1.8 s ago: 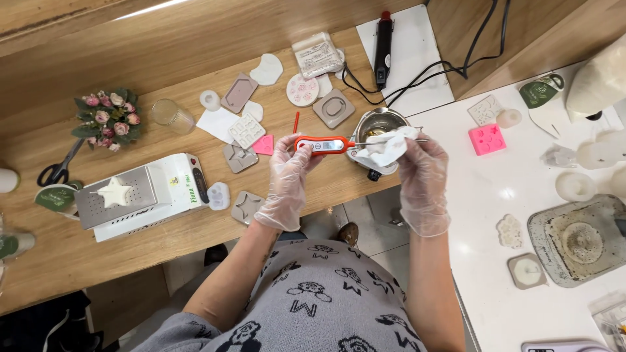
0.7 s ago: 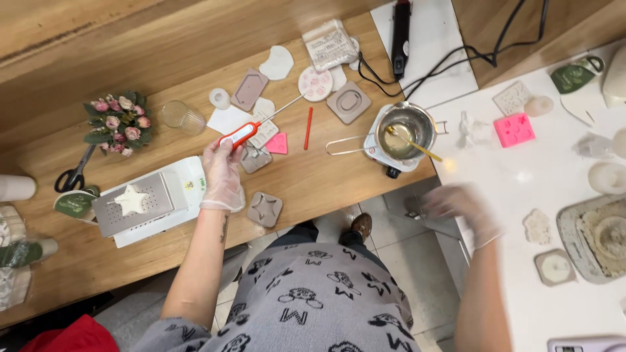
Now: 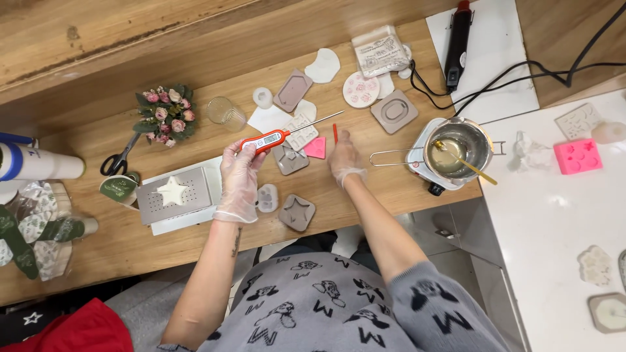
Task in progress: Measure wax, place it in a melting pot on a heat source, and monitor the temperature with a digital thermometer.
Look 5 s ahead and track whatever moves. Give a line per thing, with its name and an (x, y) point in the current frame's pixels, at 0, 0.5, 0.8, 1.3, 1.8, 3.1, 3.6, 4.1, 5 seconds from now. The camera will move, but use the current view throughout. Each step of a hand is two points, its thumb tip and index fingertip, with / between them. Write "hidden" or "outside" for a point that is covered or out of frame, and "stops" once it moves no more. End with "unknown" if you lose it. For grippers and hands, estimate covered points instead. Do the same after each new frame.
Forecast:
red digital probe thermometer: (266, 141) (326, 136) (348, 142) (384, 149) (337, 122) (278, 125) stops
thin red probe cover: (335, 135) (481, 152) (508, 155) (482, 157) (406, 100) (316, 115) stops
left hand: (252, 143)/(242, 140) (312, 133)/(303, 124) (332, 138)/(324, 128) (367, 147)/(360, 133) (329, 124)/(326, 118) unknown
right hand: (334, 152)/(342, 134) (463, 147)/(477, 145) (485, 148)/(502, 143) (457, 154)/(462, 148) (490, 195)/(500, 179) (499, 246)/(499, 237) (507, 249)/(506, 237) (470, 181)/(461, 167) (397, 105)/(387, 103)

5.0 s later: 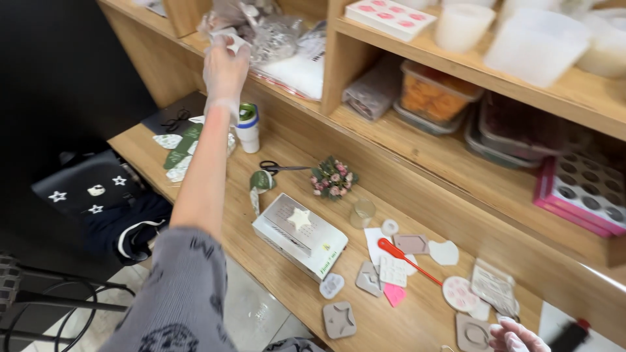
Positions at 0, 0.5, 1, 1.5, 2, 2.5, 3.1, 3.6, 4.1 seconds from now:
gray-white handheld mini fan: (235, 42) (268, 87) (302, 134) (494, 305) outside outside outside outside outside
left hand: (243, 47)/(231, 42) (249, 33)/(221, 21) (290, 154)/(302, 127) (464, 346)/(488, 290) outside outside outside outside outside
right hand: (513, 332)/(503, 321) (474, 311)/(467, 301) (455, 280)/(442, 270) (479, 322)/(481, 313) outside outside outside outside outside

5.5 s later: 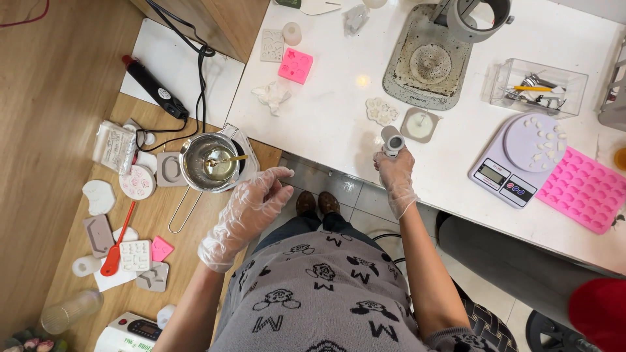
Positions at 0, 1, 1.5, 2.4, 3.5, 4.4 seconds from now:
gray-white handheld mini fan: (392, 145) (430, 158) (438, 154) (432, 175) (420, 159) (430, 155)
left hand: (290, 193)/(290, 177) (382, 175)/(376, 162) (398, 168)/(391, 160) (397, 166)/(416, 137) (370, 167)/(376, 139) (347, 173)/(345, 139)
right hand: (379, 156)/(382, 152) (421, 161)/(425, 155) (431, 159)/(434, 153) (422, 182)/(429, 175) (411, 168)/(417, 159) (420, 165)/(428, 156)

